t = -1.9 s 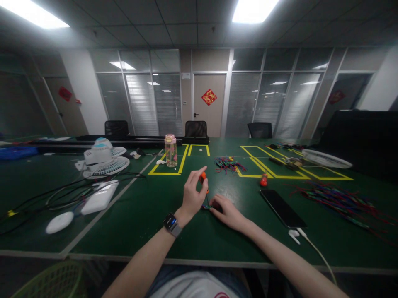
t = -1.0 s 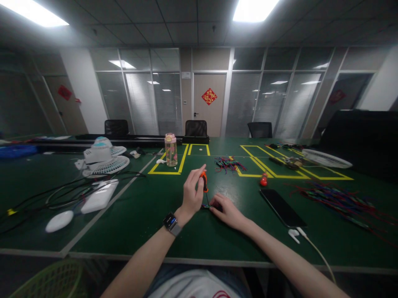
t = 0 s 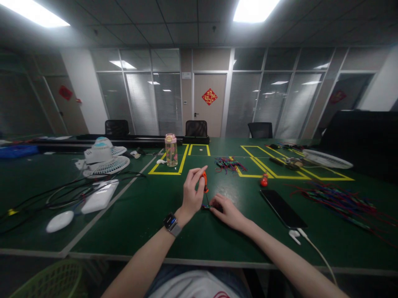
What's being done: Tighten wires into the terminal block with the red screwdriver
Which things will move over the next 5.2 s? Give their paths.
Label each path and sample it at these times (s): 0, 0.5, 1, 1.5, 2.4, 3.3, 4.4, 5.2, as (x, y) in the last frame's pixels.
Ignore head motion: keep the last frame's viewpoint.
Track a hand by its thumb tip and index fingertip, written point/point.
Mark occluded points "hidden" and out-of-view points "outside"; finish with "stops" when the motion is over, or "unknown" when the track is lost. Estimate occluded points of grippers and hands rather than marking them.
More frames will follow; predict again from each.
red-orange screwdriver: (206, 186) (200, 185) (198, 185) (201, 184) (205, 186) stops
left hand: (202, 177)/(207, 167) (197, 172)/(199, 166) (191, 170)/(193, 164) (193, 171)/(197, 164) (207, 179)/(209, 170) stops

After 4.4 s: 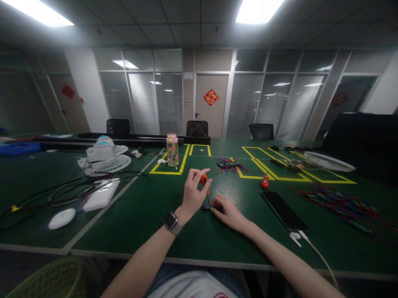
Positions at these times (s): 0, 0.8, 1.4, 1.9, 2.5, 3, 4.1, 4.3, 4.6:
left hand: (208, 179)/(209, 169) (205, 179)/(211, 168) (205, 179)/(209, 167) (204, 178)/(208, 166) (203, 177)/(206, 165) (200, 177)/(206, 166) (202, 177)/(207, 167) (205, 177)/(207, 168) (201, 176)/(207, 167)

